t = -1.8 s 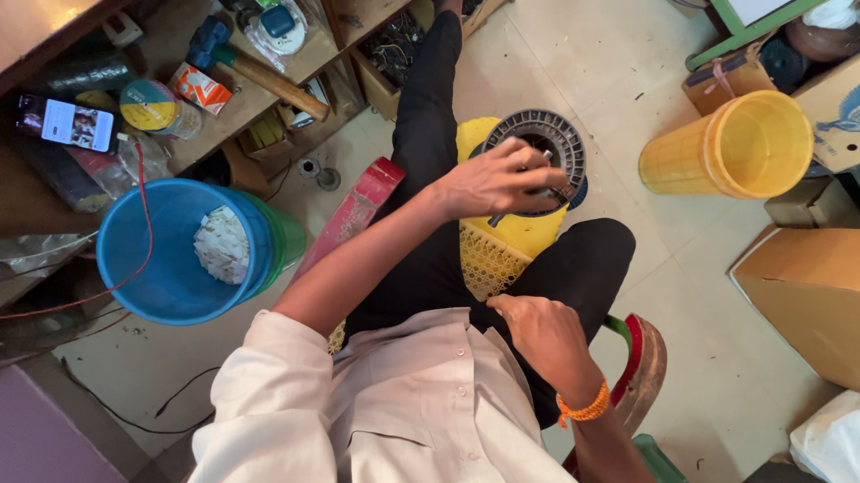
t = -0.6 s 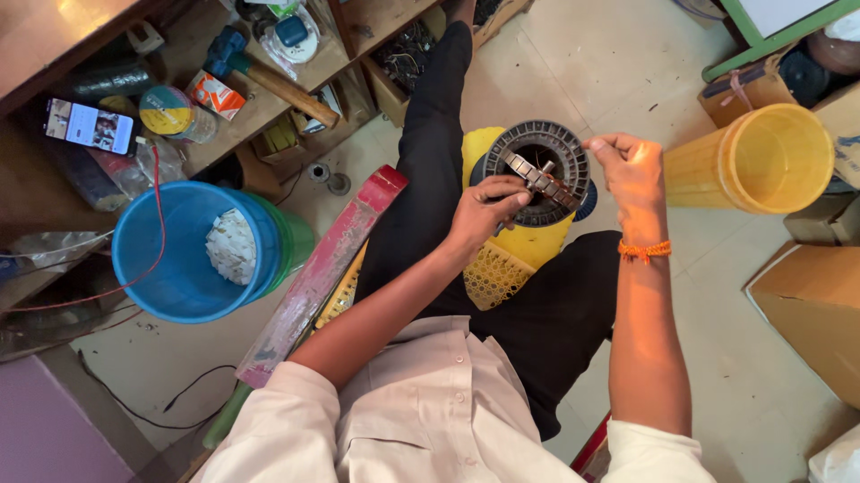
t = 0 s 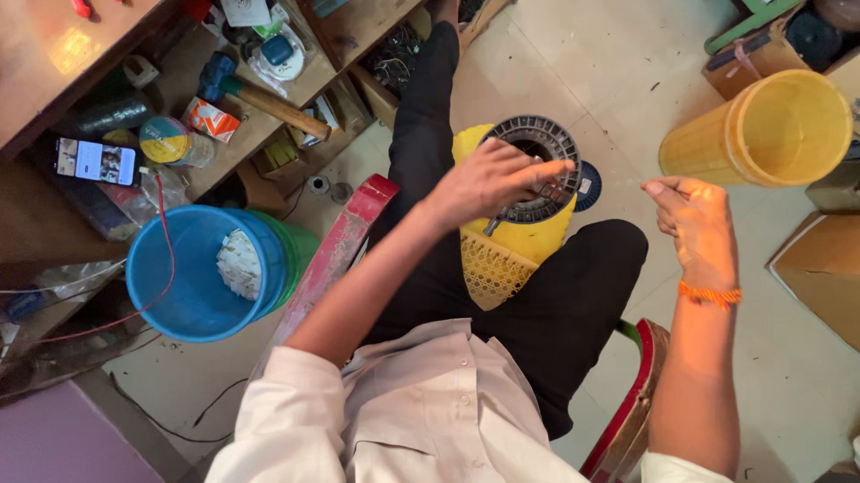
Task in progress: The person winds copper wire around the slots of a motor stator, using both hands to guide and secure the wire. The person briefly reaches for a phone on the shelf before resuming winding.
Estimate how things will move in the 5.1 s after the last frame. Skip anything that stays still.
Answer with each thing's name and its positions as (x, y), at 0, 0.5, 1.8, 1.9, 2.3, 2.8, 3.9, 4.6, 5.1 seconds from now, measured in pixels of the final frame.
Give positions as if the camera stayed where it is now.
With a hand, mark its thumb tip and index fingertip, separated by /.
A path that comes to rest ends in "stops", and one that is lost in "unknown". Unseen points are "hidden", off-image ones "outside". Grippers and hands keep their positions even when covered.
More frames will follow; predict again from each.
thin copper wire: (607, 180) (554, 219) (526, 176) (524, 176) (548, 164) (590, 175) (535, 221) (541, 180) (567, 165)
left hand: (531, 194)/(566, 157) (528, 197)/(551, 160) (511, 196)/(507, 205) (511, 193)/(508, 203) (525, 184)/(518, 192) (529, 195)/(570, 150) (502, 216)/(516, 210) (524, 201)/(520, 203) (527, 189)/(526, 178)
right hand: (653, 187)/(649, 189) (568, 241)/(562, 242) (538, 158)/(541, 163) (540, 157)/(543, 162) (566, 154)/(574, 154) (612, 187)/(614, 188) (541, 238)/(544, 232) (555, 158)/(555, 159) (594, 158)/(597, 158)

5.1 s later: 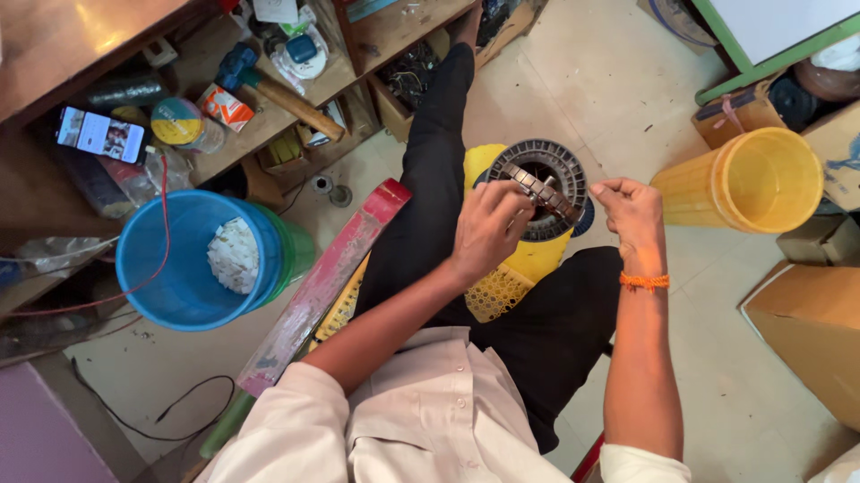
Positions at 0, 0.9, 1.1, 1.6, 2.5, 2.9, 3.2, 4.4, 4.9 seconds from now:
thin copper wire: (570, 190) (525, 232) (527, 238) (537, 229) (563, 186) (597, 206) (573, 212) (533, 209) (535, 188)
left hand: (532, 209)/(533, 198) (525, 217)/(562, 213) (515, 231)/(539, 233) (523, 229)/(525, 220) (538, 201)/(539, 204) (533, 216)/(581, 190) (529, 218)/(577, 183) (522, 221)/(521, 219) (518, 204)/(515, 211)
right hand: (593, 188)/(596, 188) (519, 237)/(523, 233) (520, 247)/(527, 241) (547, 235)/(549, 228) (580, 176)/(585, 176) (610, 210)/(609, 210) (584, 233)/(575, 229) (549, 203)/(553, 201) (555, 178)/(557, 180)

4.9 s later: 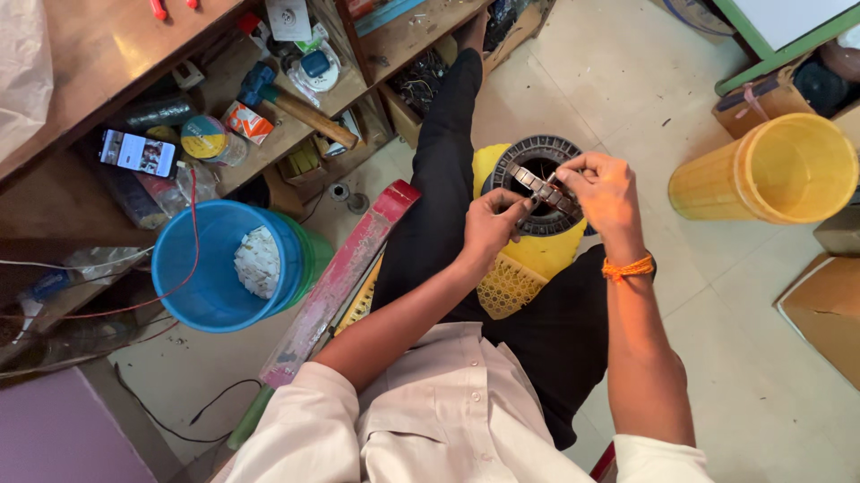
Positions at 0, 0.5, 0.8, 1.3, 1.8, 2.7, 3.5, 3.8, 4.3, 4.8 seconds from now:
thin copper wire: (546, 185) (591, 196) (562, 209) (541, 233) (543, 217) (579, 193) (568, 210) (546, 230) (555, 242) (556, 189)
left hand: (530, 202)/(527, 208) (544, 213)/(576, 183) (538, 214)/(570, 182) (533, 226)/(564, 222) (529, 229)/(521, 223) (535, 206)/(560, 188) (539, 206)/(579, 180) (537, 217)/(572, 207) (532, 235)/(554, 226) (539, 214)/(521, 184)
right hand: (565, 173)/(567, 175) (605, 199)/(607, 203) (569, 221)/(567, 222) (533, 241)/(538, 235) (557, 215)/(562, 216) (591, 189)/(594, 189) (573, 221)/(573, 217) (546, 237)/(546, 234) (562, 260)/(564, 254) (570, 168)/(570, 170)

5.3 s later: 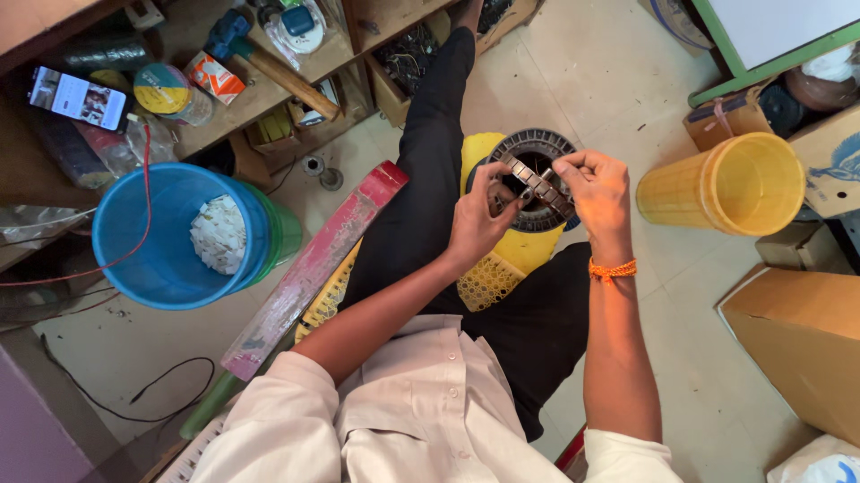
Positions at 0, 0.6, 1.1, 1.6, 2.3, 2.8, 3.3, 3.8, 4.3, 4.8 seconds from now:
thin copper wire: (544, 177) (581, 204) (532, 224) (515, 234) (531, 189) (569, 198) (543, 215) (524, 232) (534, 198) (561, 184)
left hand: (519, 202)/(504, 169) (512, 197)/(561, 183) (514, 195)/(565, 170) (499, 221)/(514, 223) (519, 202)/(515, 208) (522, 203)/(546, 184) (527, 211)/(560, 190) (517, 219)/(534, 221) (519, 216)/(512, 209) (532, 196)/(521, 189)
right hand: (561, 165)/(561, 168) (601, 213)/(598, 215) (530, 246)/(528, 239) (520, 248)/(515, 241) (550, 173)/(552, 174) (584, 197)/(585, 199) (546, 219)/(548, 220) (522, 236)/(526, 234) (552, 186)/(559, 190) (580, 175)/(585, 175)

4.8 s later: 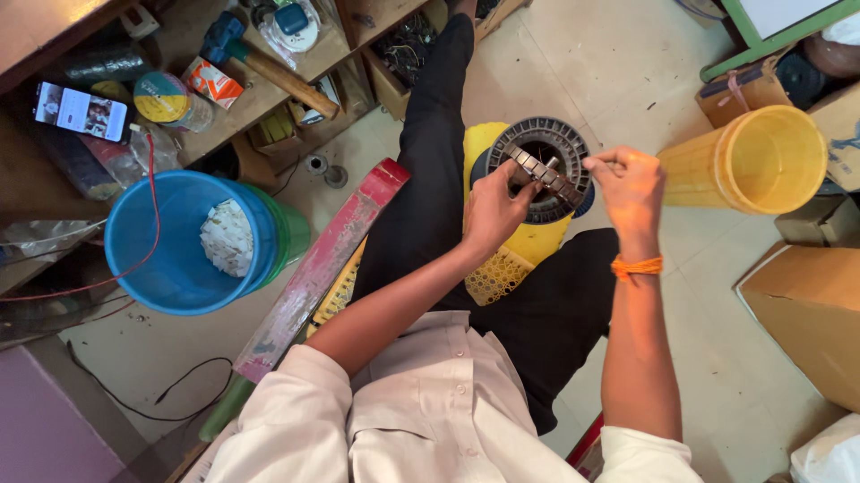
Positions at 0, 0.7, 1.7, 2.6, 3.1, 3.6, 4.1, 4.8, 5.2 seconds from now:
thin copper wire: (567, 172) (556, 207) (543, 227) (571, 177) (582, 189) (540, 222) (552, 205) (582, 176) (598, 186)
left hand: (537, 185)/(526, 179) (539, 206)/(575, 175) (520, 217)/(525, 213) (540, 190)/(527, 189) (538, 197)/(584, 161) (529, 209)/(558, 208) (526, 214)/(517, 207) (538, 188)/(525, 182) (538, 197)/(585, 158)
right hand: (587, 161)/(592, 161) (560, 213)/(562, 215) (547, 237)/(553, 234) (589, 170)/(591, 169) (588, 204)/(587, 203) (536, 228)/(541, 226) (583, 202)/(585, 201) (610, 166)/(613, 167) (614, 199)/(611, 200)

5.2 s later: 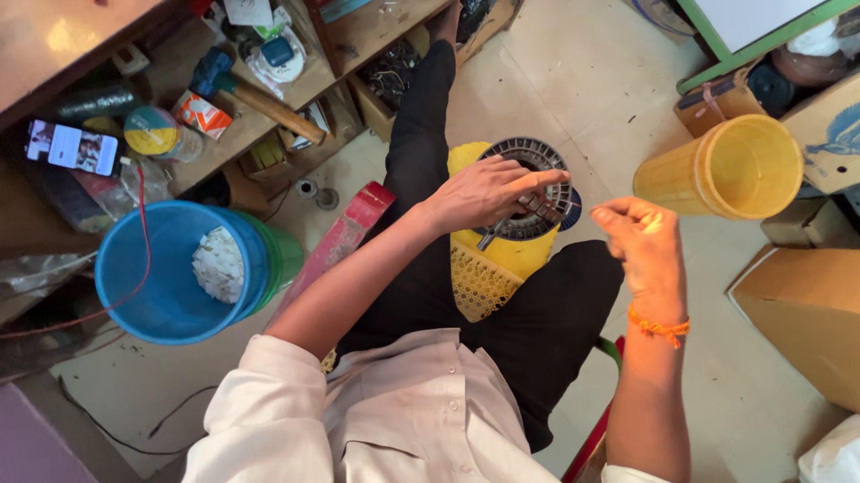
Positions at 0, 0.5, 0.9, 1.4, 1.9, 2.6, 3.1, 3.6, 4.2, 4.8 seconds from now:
thin copper wire: (580, 200) (516, 237) (528, 238) (532, 193) (572, 201) (534, 234) (522, 226) (527, 232) (523, 243) (535, 191)
left hand: (524, 212)/(565, 173) (519, 217)/(550, 207) (506, 238)/(511, 232) (513, 210)/(503, 214) (524, 207)/(520, 193) (531, 221)/(553, 198) (528, 211)/(555, 187) (530, 211)/(556, 180) (504, 232)/(514, 229) (520, 206)/(512, 209)
right hand: (597, 211)/(594, 213) (513, 246)/(516, 242) (538, 249)/(540, 243) (550, 173)/(552, 174) (601, 195)/(604, 198) (532, 246)/(537, 246) (521, 234)/(522, 229) (523, 240)/(525, 236) (522, 259)/(524, 254) (551, 173)/(553, 175)

